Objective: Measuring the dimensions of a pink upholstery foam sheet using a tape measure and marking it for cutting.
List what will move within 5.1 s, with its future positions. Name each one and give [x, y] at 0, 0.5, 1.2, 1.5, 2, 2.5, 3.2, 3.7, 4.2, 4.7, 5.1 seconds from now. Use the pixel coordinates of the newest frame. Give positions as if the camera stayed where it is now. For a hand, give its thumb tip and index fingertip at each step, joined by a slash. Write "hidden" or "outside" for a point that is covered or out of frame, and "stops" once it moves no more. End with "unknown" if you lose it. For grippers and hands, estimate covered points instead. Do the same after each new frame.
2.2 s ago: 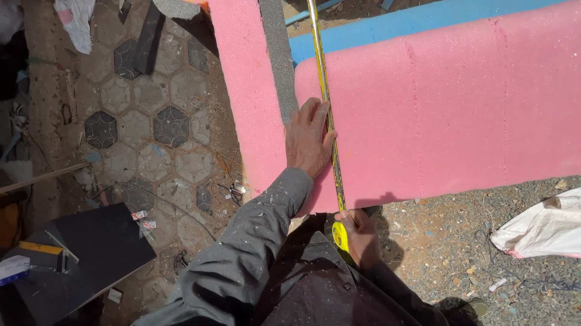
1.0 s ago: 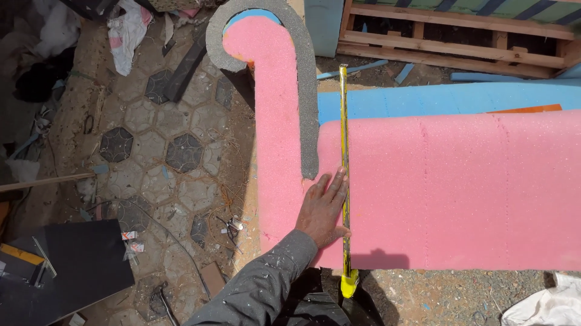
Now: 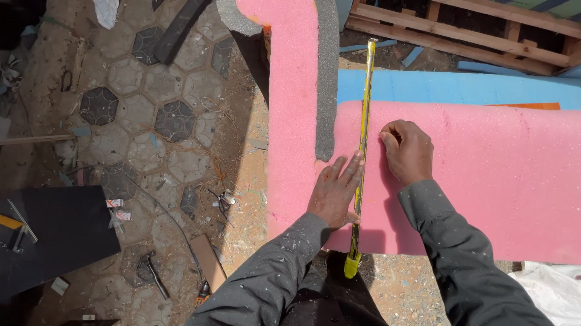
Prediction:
yellow tape measure: [351, 265] [350, 266] [350, 266] [351, 268] [350, 269] [349, 273] [351, 270] [352, 267] [351, 206] [351, 227] [352, 274]
left hand: [357, 222]/[363, 166] [357, 226]/[363, 166] [357, 225]/[361, 168] [356, 225]/[360, 167] [354, 226]/[358, 167] [356, 224]/[358, 166] [360, 202]/[354, 163] [350, 183]/[345, 179] [353, 195]/[348, 202] [351, 200]/[352, 219] [377, 245]/[376, 267]
right hand: [385, 133]/[384, 134] [371, 122]/[373, 122] [365, 165]/[367, 166] [362, 188]/[364, 189] [357, 231]/[358, 232] [356, 267]/[354, 267] [395, 238]/[391, 243] [379, 237]/[372, 242] [353, 240]/[350, 244] unknown

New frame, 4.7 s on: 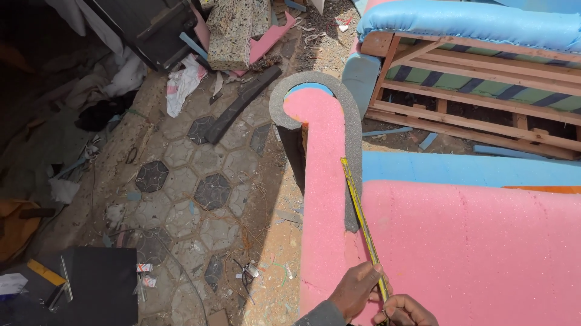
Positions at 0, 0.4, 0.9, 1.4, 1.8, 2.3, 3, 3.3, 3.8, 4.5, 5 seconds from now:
yellow tape measure: [383, 292] outside outside outside [269, 268] [235, 207] hidden hidden hidden [356, 189] [360, 196]
left hand: [381, 263]/[383, 284] [409, 307]/outside [406, 308]/[392, 313] [351, 283]/[354, 303] [296, 230]/[293, 244] [261, 176]/[262, 171] [326, 103]/[321, 103] [332, 121]/[328, 117] [333, 130]/[334, 126] [365, 223]/[369, 227] [366, 228]/[370, 230]

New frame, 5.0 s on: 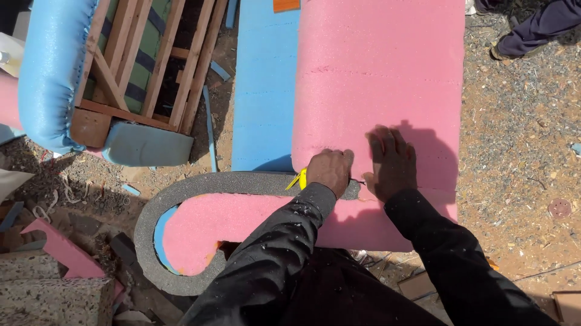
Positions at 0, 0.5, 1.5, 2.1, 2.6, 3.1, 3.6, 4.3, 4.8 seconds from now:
yellow tape measure: [302, 178] [270, 182] [266, 182] [278, 186] [277, 172] [289, 180] [290, 184] [375, 246] [374, 240]
left hand: [340, 175]/[342, 170] [311, 172]/[314, 165] [309, 172]/[311, 168] [314, 174]/[313, 178] [319, 169]/[322, 167] [329, 178]/[332, 174] [343, 184]/[334, 181] [408, 202]/[397, 208] [406, 192]/[389, 195]
right hand: [364, 183]/[369, 139] [327, 184]/[333, 132] [332, 186]/[337, 126] [333, 180]/[339, 129] [357, 182]/[369, 127] [359, 181]/[373, 136] [378, 181]/[398, 142] [425, 188]/[421, 170] [408, 184]/[418, 180]

